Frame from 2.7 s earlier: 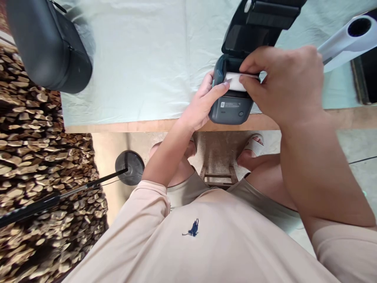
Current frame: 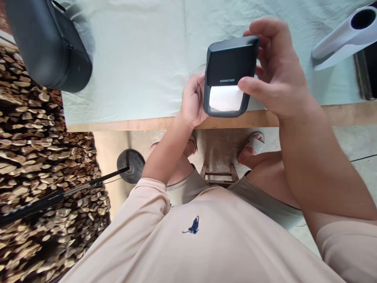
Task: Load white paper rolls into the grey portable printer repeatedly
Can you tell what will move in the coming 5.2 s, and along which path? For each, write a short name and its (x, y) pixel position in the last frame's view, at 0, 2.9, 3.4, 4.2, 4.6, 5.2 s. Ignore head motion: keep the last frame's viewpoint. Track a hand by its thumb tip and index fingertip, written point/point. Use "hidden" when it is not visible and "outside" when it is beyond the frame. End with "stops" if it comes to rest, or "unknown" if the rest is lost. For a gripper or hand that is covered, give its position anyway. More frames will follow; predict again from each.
grey portable printer: (230, 79) (236, 79) (235, 81) (234, 91) (233, 82) (239, 86)
white paper roll with narrow core: (226, 97) (279, 63) stops
white paper roll with wide core: (345, 38) (345, 38) (302, 57) (250, 81) (235, 78) (240, 89)
left hand: (202, 76)/(215, 80) (218, 76)/(229, 62) (220, 76)/(231, 61) (227, 82)/(234, 62) (226, 77)/(233, 69) (231, 96)/(233, 64)

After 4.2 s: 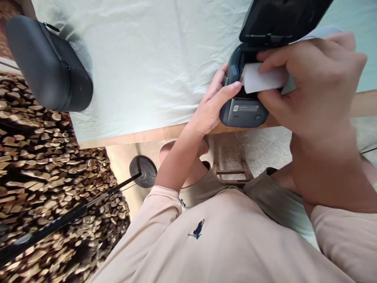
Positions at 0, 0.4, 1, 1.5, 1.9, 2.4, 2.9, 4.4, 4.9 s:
grey portable printer: (246, 93) (245, 83) (253, 87) (247, 88) (248, 85) (249, 90) (253, 84) stops
white paper roll with narrow core: (321, 33) (321, 33) (321, 33) (321, 33) (321, 33) (321, 33) (321, 33) (321, 33) (338, 35)
white paper roll with wide core: (264, 78) (247, 77) (252, 89) (236, 119) (240, 113) (237, 112) (253, 81) outside outside
left hand: (238, 84)/(244, 58) (237, 79)/(244, 68) (243, 99)/(242, 61) (227, 88)/(242, 73) (216, 80)/(237, 74) (222, 83)/(231, 78) (235, 80)/(247, 71) (238, 73)/(259, 72) (237, 73)/(255, 64)
right hand: (271, 87)/(266, 68) (254, 111)/(249, 93) (309, 45)/outside (273, 98)/(272, 46) (269, 98)/(273, 48) (263, 120)/(272, 50) unknown

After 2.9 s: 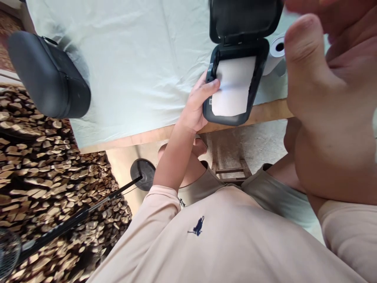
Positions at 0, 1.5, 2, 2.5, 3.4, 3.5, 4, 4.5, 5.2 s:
grey portable printer: (234, 83) (236, 84) (235, 82) (236, 82) (231, 83) (238, 83) (237, 78) (236, 81) (240, 78)
white paper roll with narrow core: (276, 55) (276, 55) (298, 37) outside (231, 80) (240, 85) (234, 99) (230, 106) (234, 91)
white paper roll with wide core: (234, 80) (349, 12) stops
left hand: (217, 80)/(229, 71) (219, 74)/(238, 72) (218, 74)/(234, 65) (220, 76)/(229, 64) (227, 82)/(228, 69) (235, 92)/(232, 64) (232, 91)/(230, 64) (229, 80)/(234, 64) (210, 73)/(228, 64)

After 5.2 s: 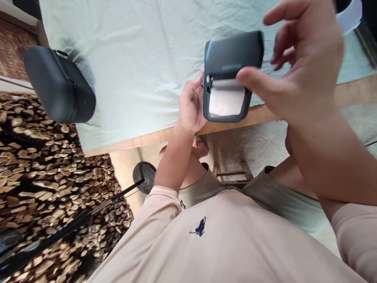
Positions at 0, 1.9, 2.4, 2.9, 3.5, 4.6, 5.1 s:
grey portable printer: (230, 83) (229, 83) (228, 83) (231, 89) (232, 92) (226, 80) (234, 86)
white paper roll with narrow core: (227, 94) (274, 58) stops
white paper roll with wide core: (349, 16) (349, 16) (303, 41) (262, 64) (242, 80) (227, 82) (233, 90)
left hand: (203, 79)/(220, 70) (210, 76)/(226, 65) (208, 79)/(222, 69) (216, 78)/(226, 65) (219, 83)/(225, 63) (224, 95)/(209, 56) (229, 112)/(213, 58)
right hand: (253, 72)/(273, 18) (355, 26)/outside unknown

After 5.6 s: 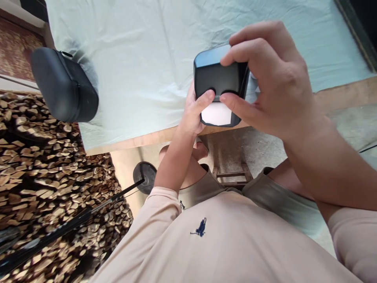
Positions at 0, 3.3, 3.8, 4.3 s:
grey portable printer: (220, 86) (231, 84) stops
white paper roll with narrow core: (271, 60) (271, 60) (272, 54) (273, 44)
left hand: (209, 90)/(214, 67) (212, 78)/(228, 72) (211, 79)/(227, 73) (210, 80)/(220, 68)
right hand: (237, 97)/(228, 63) (265, 83)/(272, 31) unknown

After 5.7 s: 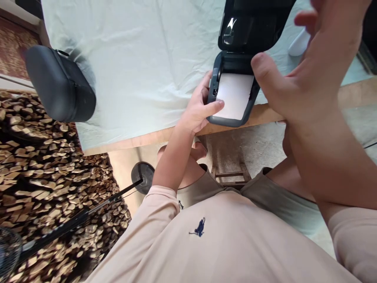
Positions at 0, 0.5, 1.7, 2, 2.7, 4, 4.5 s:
grey portable printer: (233, 90) (224, 87) (231, 86) (232, 94) (235, 92) (225, 79) (225, 78)
white paper roll with narrow core: (233, 92) (217, 111) (231, 82) (238, 93) (242, 90) (266, 62) (266, 62)
left hand: (225, 99)/(224, 68) (210, 86)/(216, 68) (214, 81)/(227, 69) (223, 89)/(230, 66) (223, 86)/(230, 66) (207, 76)/(221, 71) (206, 77)/(218, 69)
right hand: (263, 70)/outside (235, 92)/(238, 49) (269, 68)/(260, 64) (245, 93)/(246, 79) (255, 86)/(249, 56) unknown

